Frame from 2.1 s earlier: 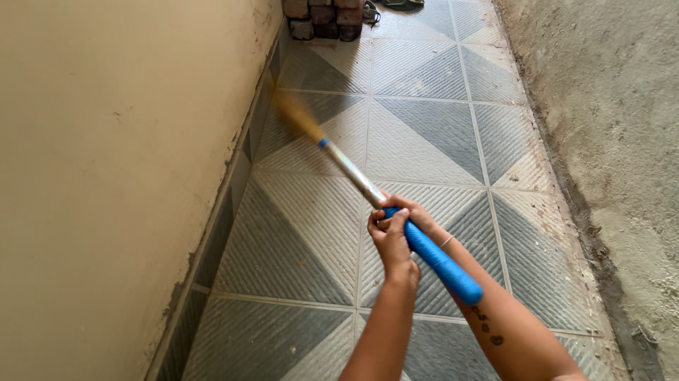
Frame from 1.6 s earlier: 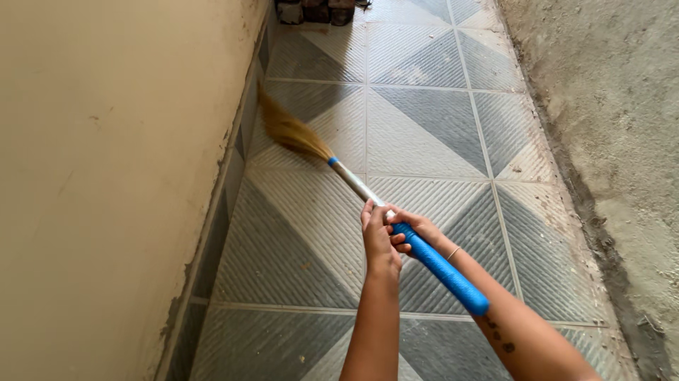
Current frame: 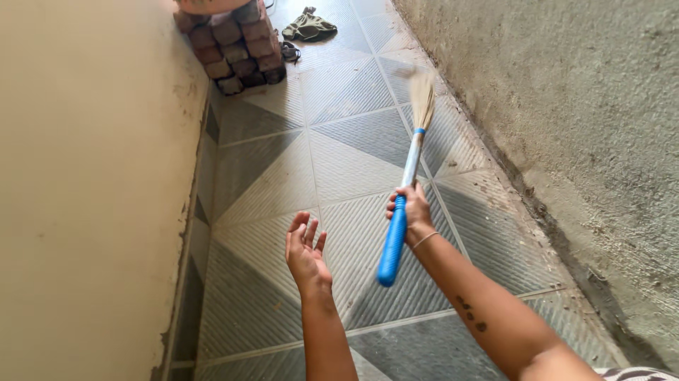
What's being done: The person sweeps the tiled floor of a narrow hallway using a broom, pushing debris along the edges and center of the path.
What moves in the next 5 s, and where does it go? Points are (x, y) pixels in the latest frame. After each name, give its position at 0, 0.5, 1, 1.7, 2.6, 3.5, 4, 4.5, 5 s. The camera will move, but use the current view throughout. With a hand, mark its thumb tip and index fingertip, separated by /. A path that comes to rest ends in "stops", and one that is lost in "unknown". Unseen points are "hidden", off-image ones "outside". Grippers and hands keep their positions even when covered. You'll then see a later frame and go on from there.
grass broom with blue handle: (412, 164) (433, 161) (414, 148) (408, 157) (336, 191) (279, 178) (330, 146) (304, 157) (290, 143)
left hand: (300, 227)/(301, 214) (366, 233)/(367, 225) (376, 192)/(374, 185) (348, 196)/(348, 191) (287, 174)/(287, 169) (302, 201)/(292, 200) (310, 192)/(308, 189) (293, 187)/(294, 186) (313, 173)/(302, 172)
right hand: (399, 190)/(401, 189) (414, 176)/(417, 174) (405, 176)/(408, 166) (407, 180)/(408, 177) (367, 226)/(371, 208) (301, 196)/(296, 200) (328, 171)/(330, 166) (334, 163)/(325, 168) (312, 168)/(308, 171)

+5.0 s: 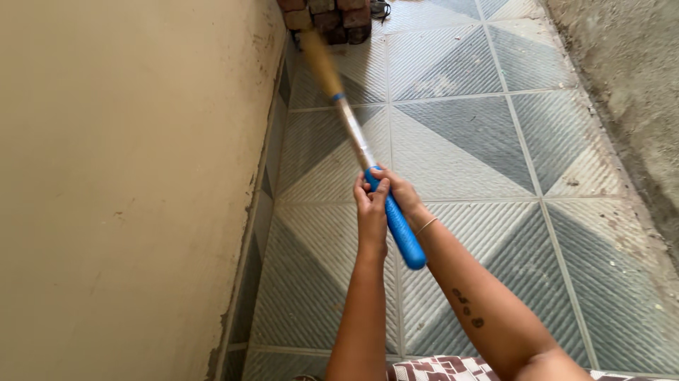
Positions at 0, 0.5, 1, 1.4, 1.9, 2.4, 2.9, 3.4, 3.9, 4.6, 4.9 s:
grass broom with blue handle: (355, 135) (412, 128) (377, 153) (428, 121) (413, 139) (369, 135) (440, 122) (361, 167) (404, 134) (403, 132) (341, 135)
left hand: (381, 180)/(363, 172) (378, 186)/(366, 177) (374, 187)/(362, 179) (382, 188)/(369, 179) (377, 185)/(368, 176) (381, 183)/(376, 176) (371, 188)/(364, 180) (380, 193)/(371, 185) (392, 198)/(388, 190) (349, 202)/(346, 198) (350, 201)/(349, 198)
right hand: (378, 170)/(370, 170) (428, 146)/(419, 152) (418, 161)/(413, 166) (425, 152)/(422, 152) (449, 148)/(442, 153) (394, 166)/(385, 178) (451, 140)/(440, 144) (389, 182)/(380, 189) (402, 176)/(402, 163) (409, 164)/(411, 164) (371, 164)/(369, 173)

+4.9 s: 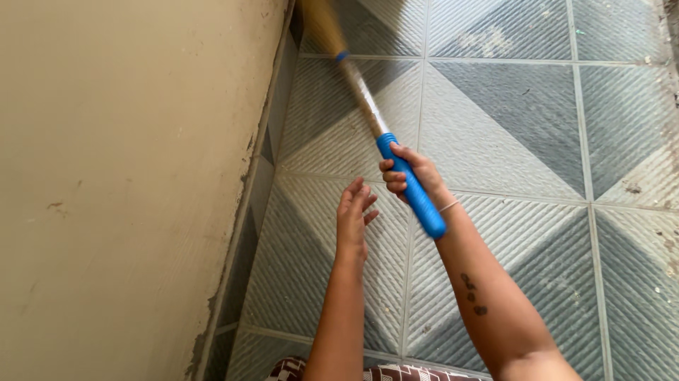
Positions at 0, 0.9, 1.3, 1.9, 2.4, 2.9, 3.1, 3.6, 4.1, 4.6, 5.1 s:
grass broom with blue handle: (364, 99) (399, 125) (486, 104) (512, 188) (416, 214) (432, 147) (401, 182) (560, 120) (590, 114) (535, 136) (547, 162)
left hand: (364, 189)/(362, 179) (382, 185)/(376, 173) (371, 189)/(376, 175) (377, 188)/(383, 179) (379, 179)/(384, 173) (412, 182)/(412, 177) (428, 191)/(427, 186) (446, 181)/(455, 186) (471, 213)/(491, 207) (450, 197)/(463, 189) (449, 212)/(461, 186)
right hand: (397, 144)/(392, 153) (444, 159)/(438, 172) (469, 176)/(474, 168) (536, 266)/(557, 271) (471, 275)/(480, 266) (462, 229)/(471, 234) (458, 250)/(475, 246) (516, 180)/(474, 185) (563, 151)/(523, 158) (499, 167)/(463, 177) (504, 167)/(468, 171)

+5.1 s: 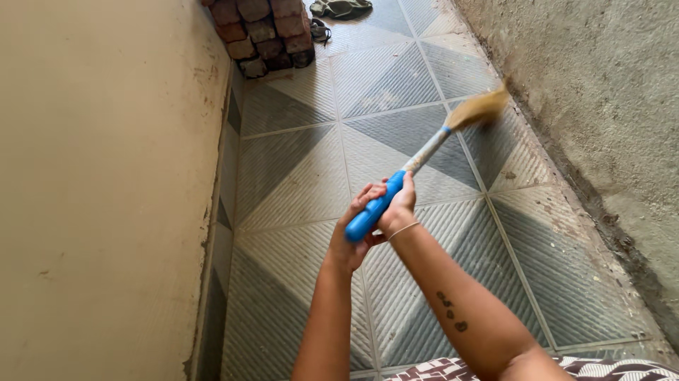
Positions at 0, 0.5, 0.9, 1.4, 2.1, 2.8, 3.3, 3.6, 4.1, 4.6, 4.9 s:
grass broom with blue handle: (424, 153) (429, 149) (422, 137) (430, 126) (403, 168) (376, 180) (327, 151) (339, 164) (330, 157) (396, 144) (343, 147)
left hand: (361, 198)/(372, 184) (358, 198)/(361, 185) (356, 199)/(360, 193) (364, 203)/(367, 196) (356, 215)/(354, 210) (357, 221)/(351, 218) (341, 206)/(348, 208) (349, 209)/(351, 204) (352, 199)/(358, 198) (382, 203)/(377, 197) (373, 197)/(370, 188)
right hand: (409, 171)/(385, 181) (427, 164)/(404, 174) (426, 156)/(405, 166) (428, 157)/(412, 175) (423, 206)/(434, 215) (404, 219)/(418, 219) (338, 208)/(339, 211) (384, 179)/(379, 182) (357, 197)/(354, 194) (417, 168)/(416, 173) (377, 193)/(371, 189)

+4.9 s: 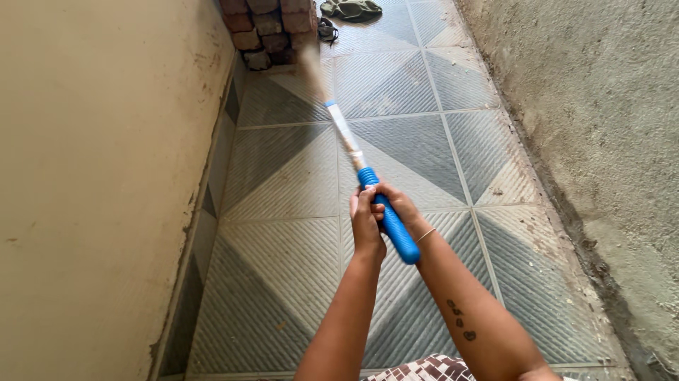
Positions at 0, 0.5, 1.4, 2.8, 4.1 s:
grass broom with blue handle: (347, 138) (389, 142) (381, 133) (323, 164) (350, 134)
left hand: (371, 190)/(369, 182) (376, 199)/(368, 192) (344, 198)/(342, 190) (341, 207)/(337, 201) (341, 155)/(331, 162)
right hand: (375, 186)/(369, 182) (425, 161)/(422, 166) (419, 149)/(418, 153) (355, 177)/(355, 180) (369, 166)/(367, 169)

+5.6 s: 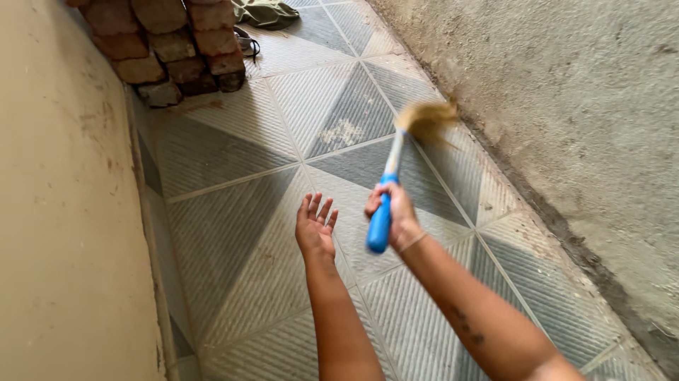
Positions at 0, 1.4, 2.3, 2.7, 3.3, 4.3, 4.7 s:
grass broom with blue handle: (395, 153) (435, 110) (458, 139) (448, 137) (409, 141) (413, 127) (348, 154)
left hand: (303, 201)/(310, 194) (389, 181)/(385, 176) (440, 173)/(449, 182) (443, 186)/(441, 178) (404, 193)/(403, 182) (420, 185)/(410, 163) (423, 199)/(391, 194)
right hand: (377, 184)/(380, 188) (431, 163)/(433, 143) (443, 171)/(441, 171) (472, 135)/(454, 136) (467, 168)/(444, 170) (536, 102)/(501, 74) (400, 191)/(386, 181)

